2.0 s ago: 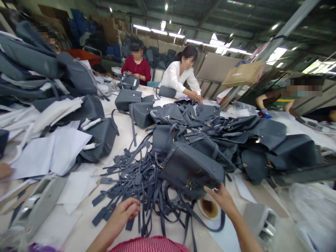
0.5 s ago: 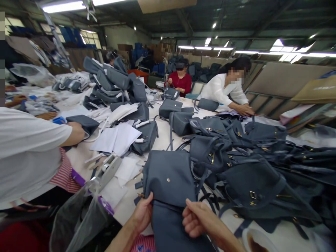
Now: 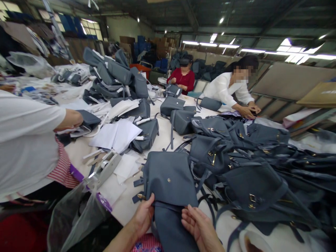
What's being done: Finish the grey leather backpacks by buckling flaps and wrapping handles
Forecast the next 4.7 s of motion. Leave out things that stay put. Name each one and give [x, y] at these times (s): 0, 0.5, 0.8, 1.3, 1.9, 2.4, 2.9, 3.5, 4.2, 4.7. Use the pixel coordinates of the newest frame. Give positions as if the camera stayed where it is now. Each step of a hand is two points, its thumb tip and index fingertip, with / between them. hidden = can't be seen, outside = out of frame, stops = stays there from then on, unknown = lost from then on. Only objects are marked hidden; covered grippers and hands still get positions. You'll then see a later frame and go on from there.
grey leather backpack with gold flap clasp: [169, 193] [168, 190] [168, 192] [167, 190] [170, 186] [173, 182] [176, 190] [176, 193] [177, 199] [177, 202]
left hand: [155, 193]/[162, 191] [162, 213]/[159, 224] [163, 189]/[164, 187] [166, 201]/[165, 207] [158, 194]/[166, 187] [160, 181]/[164, 180] [184, 190]/[183, 195] [193, 195]/[184, 201] [190, 208]/[187, 209] [188, 218]/[190, 214]
right hand: [188, 206]/[188, 210] [175, 186]/[177, 184] [176, 190]/[175, 187] [177, 189]/[176, 186] [198, 212]/[190, 209] [206, 221]/[204, 224] [204, 197]/[204, 199] [200, 190]/[201, 191] [199, 197]/[199, 199] [200, 200]/[199, 201]

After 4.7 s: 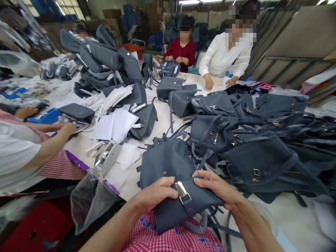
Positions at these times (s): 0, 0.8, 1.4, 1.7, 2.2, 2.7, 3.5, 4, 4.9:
grey leather backpack with gold flap clasp: [173, 183] [173, 182] [172, 183] [170, 184] [165, 184] [165, 182] [167, 182] [168, 183] [167, 178]
left hand: [180, 200]/[184, 195] [183, 196]/[184, 194] [184, 193]/[185, 195] [180, 195]/[183, 194] [175, 194]/[178, 198] [179, 194]/[188, 194] [177, 194]/[187, 189] [176, 193]/[185, 191] [170, 184]/[175, 180]
right hand: [193, 181]/[194, 181] [192, 180]/[193, 180] [191, 178]/[192, 178] [193, 178]/[188, 174] [180, 192]/[184, 198] [178, 182]/[179, 191] [186, 190]/[188, 198] [173, 160]/[175, 166] [221, 164]/[235, 174]

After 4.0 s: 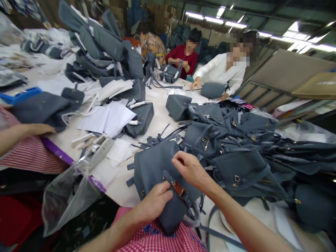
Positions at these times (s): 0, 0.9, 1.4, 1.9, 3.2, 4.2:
grey leather backpack with gold flap clasp: [165, 182] [165, 177] [171, 150] [176, 164] [171, 165] [175, 169]
left hand: [173, 192]/[182, 190] [168, 183]/[172, 179] [170, 142]/[170, 136] [168, 153]/[169, 148] [173, 176]/[168, 158] [198, 210]/[200, 219]
right hand: [173, 160]/[175, 165] [214, 167]/[224, 177] [201, 203]/[194, 193] unknown

